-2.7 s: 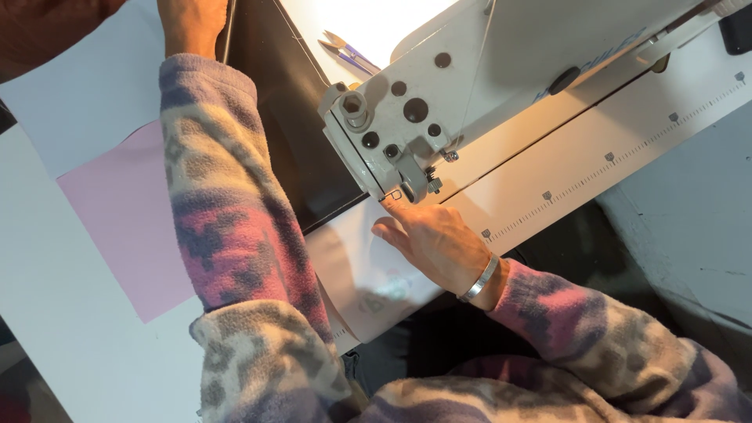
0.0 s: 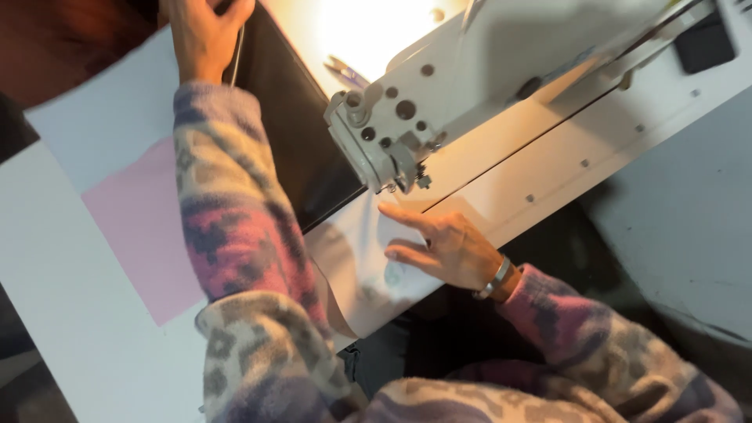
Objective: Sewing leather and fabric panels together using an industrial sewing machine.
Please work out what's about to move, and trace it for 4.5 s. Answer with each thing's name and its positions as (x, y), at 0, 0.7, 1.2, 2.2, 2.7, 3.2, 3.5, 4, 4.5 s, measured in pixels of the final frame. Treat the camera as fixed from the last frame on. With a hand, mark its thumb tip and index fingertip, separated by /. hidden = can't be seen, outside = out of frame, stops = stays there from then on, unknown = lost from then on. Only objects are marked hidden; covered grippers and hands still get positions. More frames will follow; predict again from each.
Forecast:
black, pink and white sewn panels: (300, 170) (284, 239) (288, 267) (346, 319) (353, 288) (341, 286) (338, 287) (345, 317) (323, 333)
left hand: outside (229, 262)/(206, 232) (246, 294)/(213, 264) (412, 327)/(406, 304) (397, 315)/(397, 297) (398, 283)/(386, 292) (399, 280)/(386, 295) (412, 293)/(405, 284) (331, 283)/(328, 270)
right hand: (391, 255)/(384, 206) (408, 273)/(408, 246) (433, 284)/(430, 263) (469, 224)/(447, 212) (480, 199)/(468, 183) (472, 202)/(474, 201) (433, 225)/(440, 204) (414, 247)/(417, 250) (388, 279)/(392, 264)

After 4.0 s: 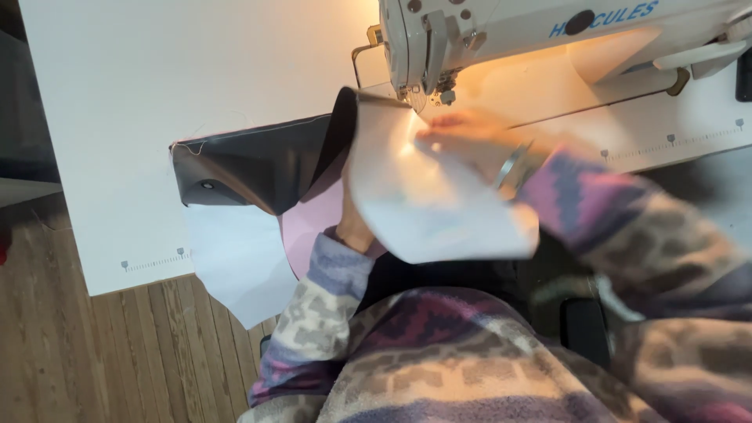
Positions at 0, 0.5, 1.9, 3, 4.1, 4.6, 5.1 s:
black, pink and white sewn panels: (341, 182) (317, 184) (334, 158) (358, 168) (346, 191) (353, 199) (348, 196)
left hand: (411, 164)/(408, 152) (337, 136)/(337, 127) (386, 144)/(375, 140) (344, 98)/(328, 69) (373, 114)/(357, 105) (375, 115)/(358, 108) (380, 114)/(362, 111)
right hand: (422, 139)/(423, 147) (391, 152)/(398, 143) (419, 121)/(432, 114) (464, 114)/(465, 108) (549, 113)/(531, 84) (618, 105)/(602, 84) (680, 109)/(661, 86)

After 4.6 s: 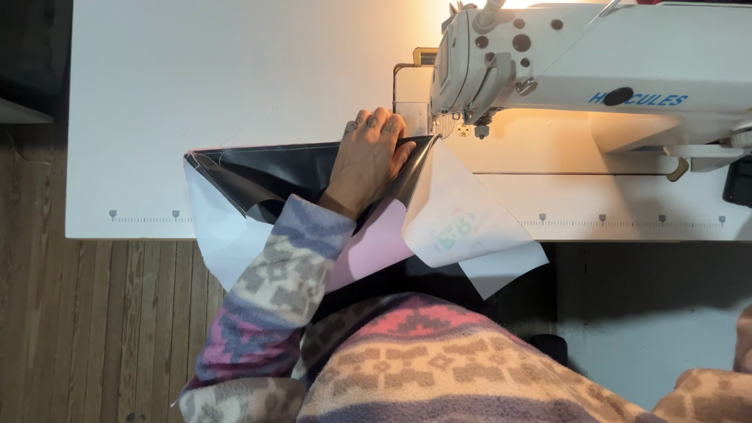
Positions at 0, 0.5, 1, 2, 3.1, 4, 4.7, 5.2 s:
black, pink and white sewn panels: (370, 221) (366, 217) (353, 335) (265, 402) (352, 325) (351, 312) (353, 344) (284, 362)
left hand: (412, 147)/(398, 136) (418, 147)/(400, 139) (404, 324)/(381, 316) (257, 380)/(254, 370) (315, 303)/(331, 317) (317, 298)/(309, 320) (344, 356)/(320, 368) (323, 340)/(298, 346)
right hand: (635, 194)/(625, 170) (688, 212)/(676, 186) unknown

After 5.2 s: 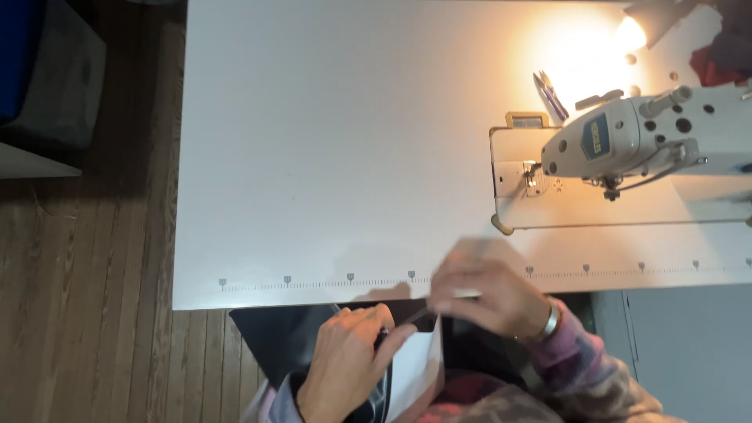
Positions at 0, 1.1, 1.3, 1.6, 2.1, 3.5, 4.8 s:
black, pink and white sewn panels: (370, 358) (336, 333) (332, 338) (334, 351) (332, 355) (412, 357) (412, 274)
blue thread snips: (550, 95) (413, 240) (409, 304) (408, 335) (381, 340) hidden (554, 226)
left hand: (412, 333)/(382, 342) (347, 341)/(353, 330) (349, 350)/(351, 341) (348, 367)/(346, 359) (342, 364)/(339, 358) (278, 380)/(278, 361) (326, 208)/(305, 221)
right hand: (441, 300)/(433, 289) (433, 226)/(424, 219) (432, 300)/(418, 296) (420, 338)/(416, 339) (397, 335)/(403, 358) unknown

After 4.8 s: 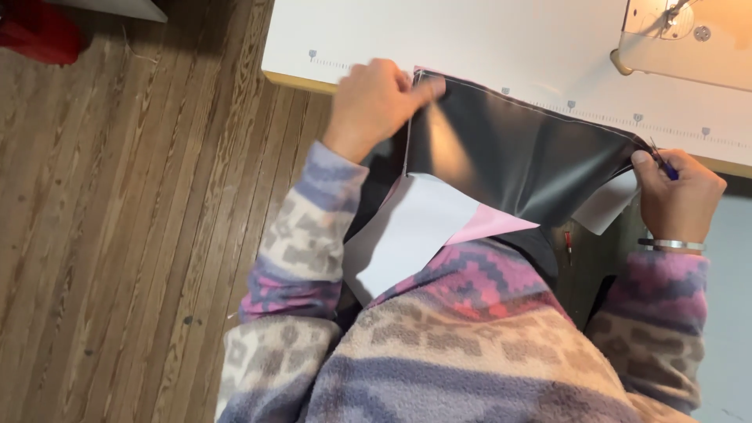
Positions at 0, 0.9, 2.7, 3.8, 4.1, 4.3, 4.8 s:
black, pink and white sewn panels: (493, 176) (495, 183) (461, 213) (454, 201) (448, 200) (451, 198) (454, 212)
blue thread snips: (664, 162) (663, 165) (537, 45) (554, 100) (535, 93) (537, 92) (538, 113)
left hand: (431, 75)/(401, 93) (423, 115)/(431, 94) unknown
right hand: (644, 167)/(651, 165) (640, 163)/(650, 172) (537, 56)/(539, 77) (547, 107)/(538, 113) (533, 102)/(530, 113) (535, 101)/(531, 112) (541, 116)/(560, 105)

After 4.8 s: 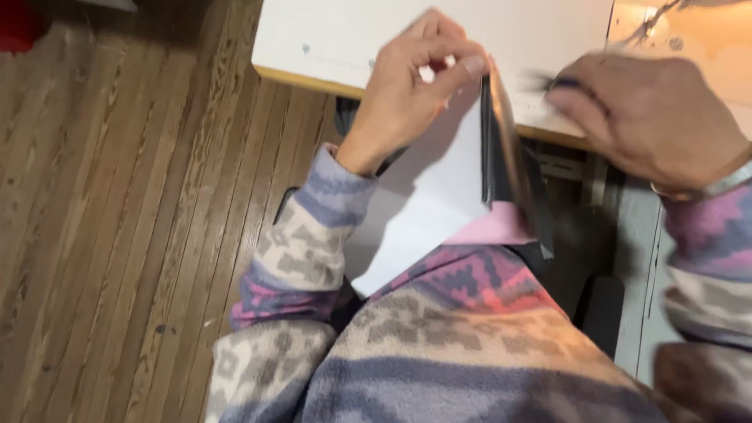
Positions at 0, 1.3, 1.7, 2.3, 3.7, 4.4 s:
black, pink and white sewn panels: (464, 188) (459, 201) (427, 217) (450, 206) (433, 241) (371, 213)
blue thread snips: (555, 83) (477, 86) hidden hidden outside hidden
left hand: (481, 61)/(488, 58) (445, 63)/(451, 65) (110, 40)/(107, 35) (566, 225)/(571, 198) (507, 149)/(517, 141) (424, 98)/(444, 92)
right hand: (562, 82)/(576, 75) (492, 88)/(520, 72) unknown

